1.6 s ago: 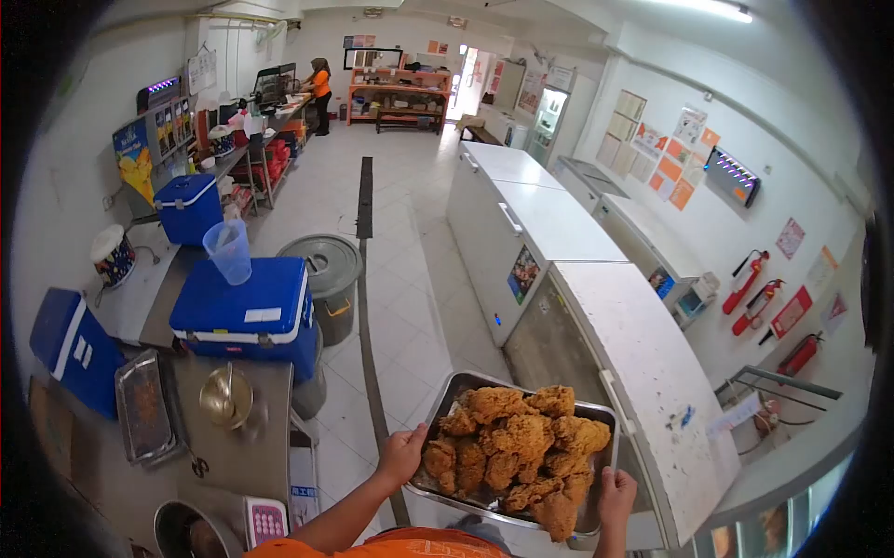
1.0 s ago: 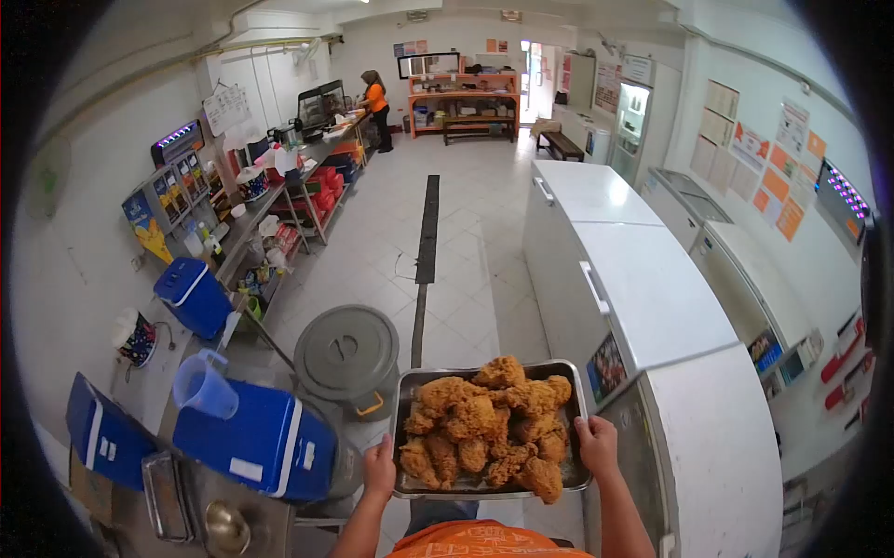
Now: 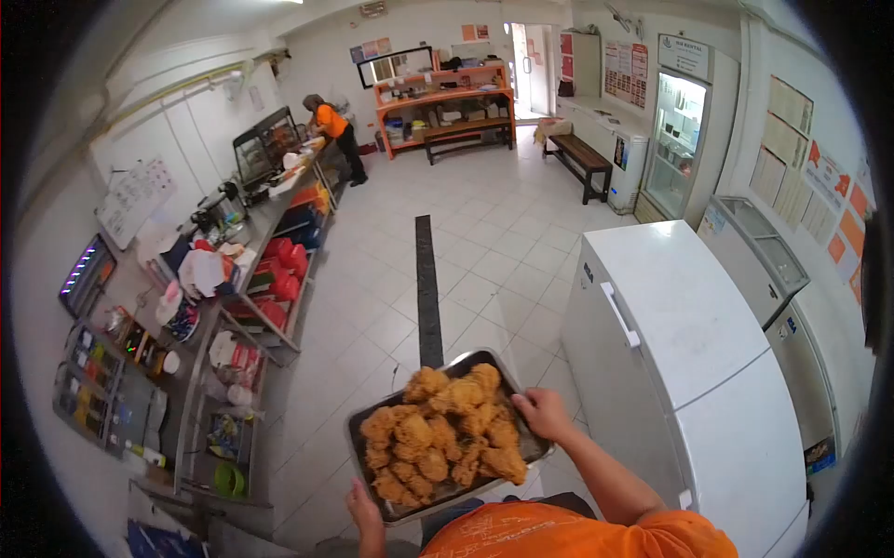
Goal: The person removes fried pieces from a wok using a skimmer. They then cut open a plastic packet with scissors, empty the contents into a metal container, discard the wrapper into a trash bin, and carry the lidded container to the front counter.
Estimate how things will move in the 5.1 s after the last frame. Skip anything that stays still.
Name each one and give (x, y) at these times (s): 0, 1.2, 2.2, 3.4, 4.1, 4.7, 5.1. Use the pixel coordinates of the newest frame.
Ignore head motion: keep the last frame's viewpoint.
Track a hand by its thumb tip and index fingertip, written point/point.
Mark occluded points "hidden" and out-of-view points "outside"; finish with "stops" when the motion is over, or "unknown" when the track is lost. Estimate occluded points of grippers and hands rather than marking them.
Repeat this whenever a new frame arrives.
metal tray of fried chicken: (446, 437) (333, 203) (282, 203) (267, 204) stops
white-handled kitchen knife: hidden hidden (285, 161) (285, 168) (264, 158) (272, 155) (276, 173)
left hand: (348, 479)/(360, 498) (295, 217)/(301, 222) (267, 211)/(273, 213) (274, 194)/(275, 194) (297, 216)/(299, 218) (297, 205)/(298, 210) (298, 200)/(301, 203)
right hand: (517, 398)/(527, 406) (352, 169)/(358, 173) (287, 179)/(292, 182) (295, 163)/(295, 165) (271, 157)/(271, 159) (279, 154)/(280, 155) (288, 173)/(283, 175)

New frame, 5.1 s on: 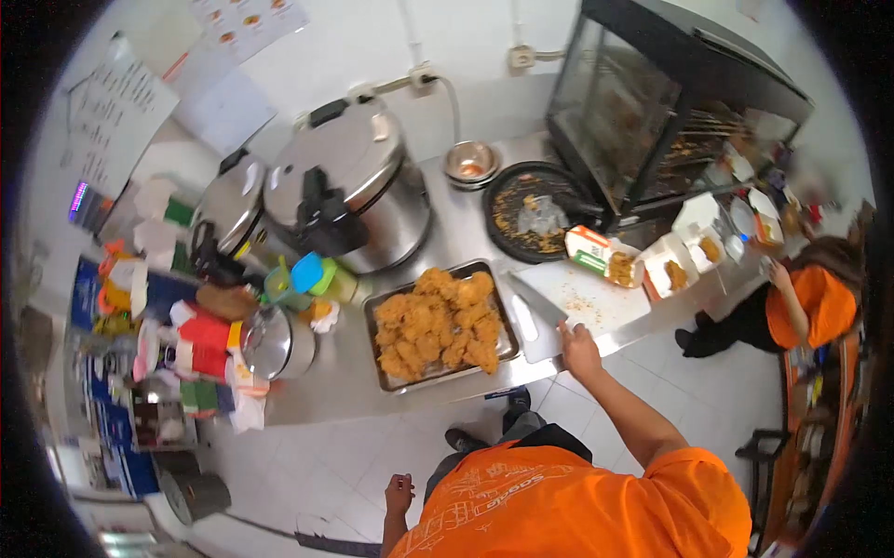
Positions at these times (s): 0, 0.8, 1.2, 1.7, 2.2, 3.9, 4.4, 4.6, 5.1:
left hand: (409, 475)/(408, 481) outside outside outside outside (154, 533)/(156, 534) (121, 494)/(122, 494) (119, 485)/(120, 484) (116, 471)/(118, 471)
right hand: (568, 343)/(562, 323) (376, 498)/(377, 487) (310, 516)/(312, 508) (221, 543)/(223, 541) (216, 525)/(218, 522) (121, 502)/(122, 501) (104, 469)/(105, 468) (97, 451)/(98, 450) (73, 405)/(76, 401)

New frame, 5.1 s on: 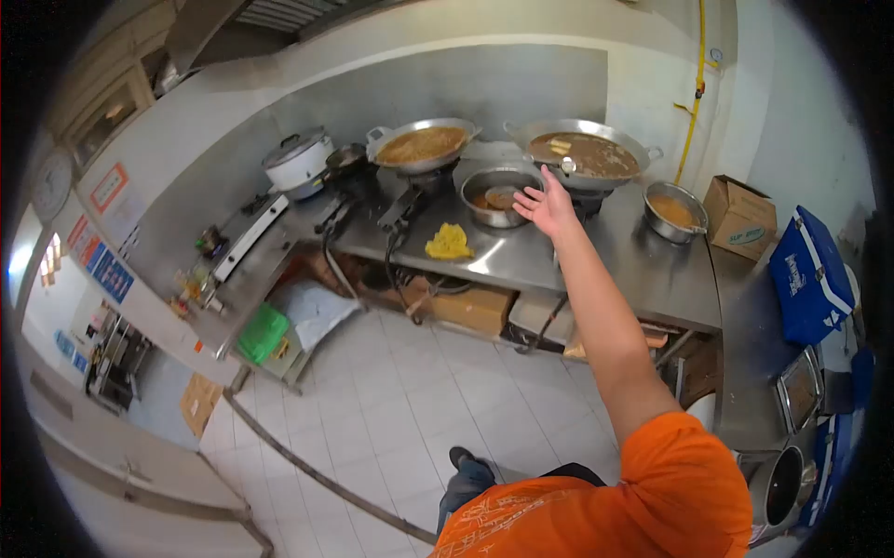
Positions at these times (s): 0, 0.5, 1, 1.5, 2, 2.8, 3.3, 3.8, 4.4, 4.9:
large long-handled mesh skimmer: (576, 153) (568, 142) (569, 118) (584, 108) (472, 87) (409, 144) (391, 139) (393, 136) (415, 136) (399, 138)
batch of flat golden fried pieces: (422, 144) (422, 144) (422, 144) (422, 144) (422, 144) (393, 142) (390, 139) (396, 138) (410, 136) (399, 140)
left hand: (428, 550)/(428, 550) (337, 397)/(339, 397) (352, 332)/(353, 333) (357, 297)/(358, 299) (338, 293)/(339, 294) (326, 294)/(328, 295) (321, 305)/(324, 307) (327, 297)/(329, 299) (327, 309)/(329, 310) (328, 302)/(331, 302)
right hand: (547, 171)/(543, 185) (529, 145)/(532, 143) (539, 190)/(551, 180) (521, 169)/(534, 176) (435, 139)/(442, 143) (368, 143)/(373, 145) (354, 134)/(354, 135) (356, 134)/(352, 135) (384, 150)/(386, 150) (365, 150)/(366, 150)

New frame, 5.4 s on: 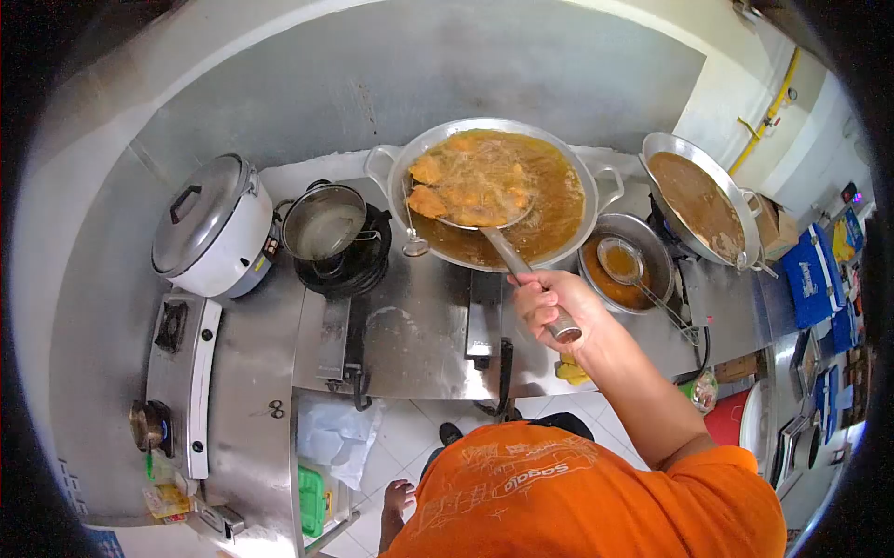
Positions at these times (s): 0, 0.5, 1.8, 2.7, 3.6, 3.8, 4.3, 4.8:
large long-handled mesh skimmer: (472, 186) (481, 176) (605, 177) (660, 278) (621, 264) (621, 264) (621, 264) hidden
batch of flat golden fried pieces: (468, 183) (477, 173) (613, 179) (670, 285) (619, 265) stops
left hand: (409, 487)/(408, 481) (418, 486)/(417, 482) (628, 329)/(627, 317) (498, 508)/(496, 500) outside outside outside (201, 516)/(193, 516)
right hand: (523, 275)/(539, 286) (546, 288)/(538, 282) (745, 353)/(734, 332) (722, 448)/(719, 435) (609, 440)/(611, 447) (530, 466)/(525, 474) (409, 475)/(414, 478) (194, 455)/(188, 455)

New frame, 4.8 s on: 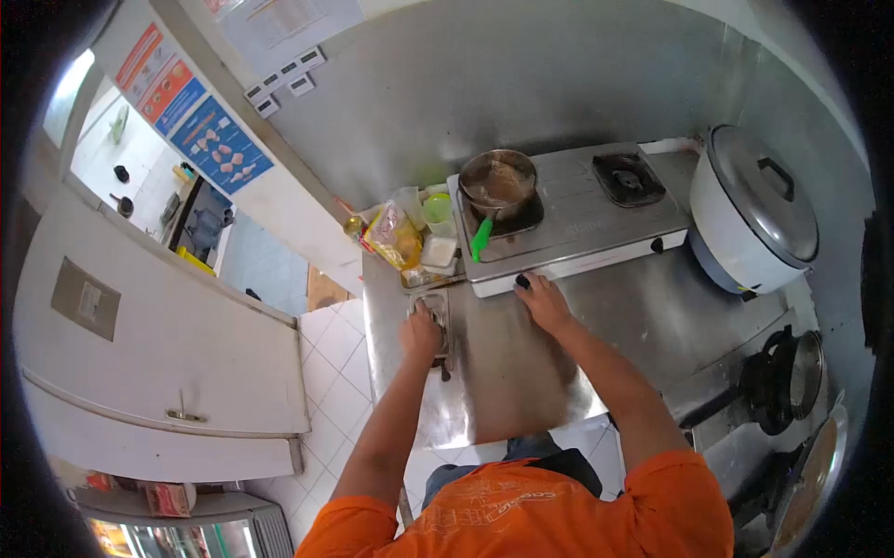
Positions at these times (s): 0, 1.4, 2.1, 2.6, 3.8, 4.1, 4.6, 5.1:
rectangular steel container lid: (430, 321) (390, 374) stops
clear plastic packet of brown sauce: (499, 184) (497, 194) (497, 190) (501, 192) (540, 179) (549, 328) (545, 382) (550, 377)
left hand: (432, 324)/(420, 308) (386, 389)/(370, 379) (376, 411)/(360, 401) (375, 430)/(361, 421) (380, 400)/(370, 401) (496, 380)/(475, 360) (548, 364)/(547, 365) (559, 355)/(557, 351)
right hand: (531, 297)/(522, 286) (462, 179)/(473, 176) (477, 160)/(484, 152) (495, 170)/(501, 170) (544, 112)/(547, 122) (560, 279)/(560, 291) (591, 356)/(595, 359) (630, 385)/(632, 375)

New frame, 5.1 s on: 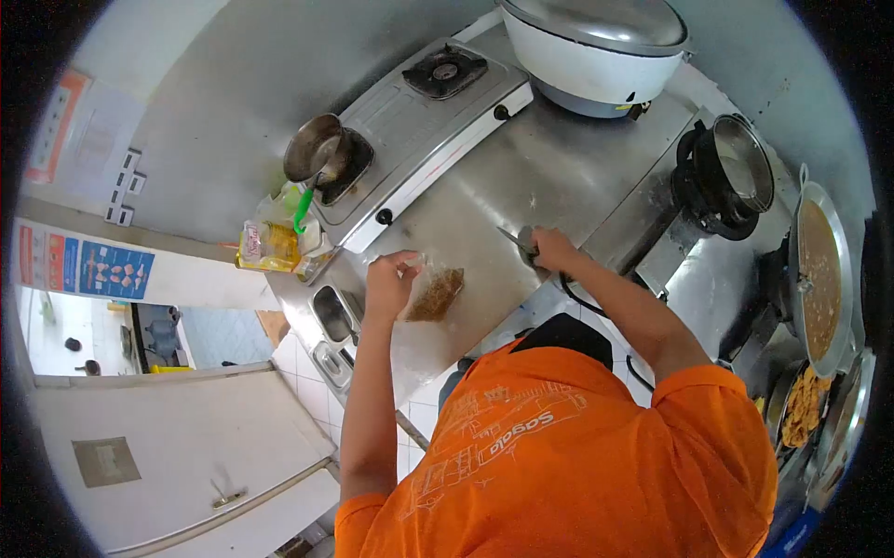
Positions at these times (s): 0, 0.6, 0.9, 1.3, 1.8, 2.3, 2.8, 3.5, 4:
clear plastic packet of brown sauce: (434, 292) (444, 289) (442, 289) (434, 289) (430, 292) (420, 299) (417, 298) (421, 295) (401, 300)
black-handled scissors: (522, 247) (475, 250) (460, 265) (445, 267) (439, 271) (432, 288) (428, 290) (472, 240) (480, 235)
left hand: (418, 268)/(415, 266) (434, 268)/(435, 267) (434, 265)/(437, 262) (425, 258)/(426, 253) (396, 293)/(389, 292) (396, 303)/(396, 300) (386, 309)/(382, 308) (390, 311)/(388, 316) (366, 276)/(366, 306)
right hand: (538, 257)/(535, 247) (490, 262)/(460, 245) (475, 276)/(449, 264) (458, 283)/(445, 269) (453, 289)/(442, 273) (448, 302)/(439, 273) (441, 302)/(440, 274) (480, 242)/(484, 238) (447, 323)/(462, 311)

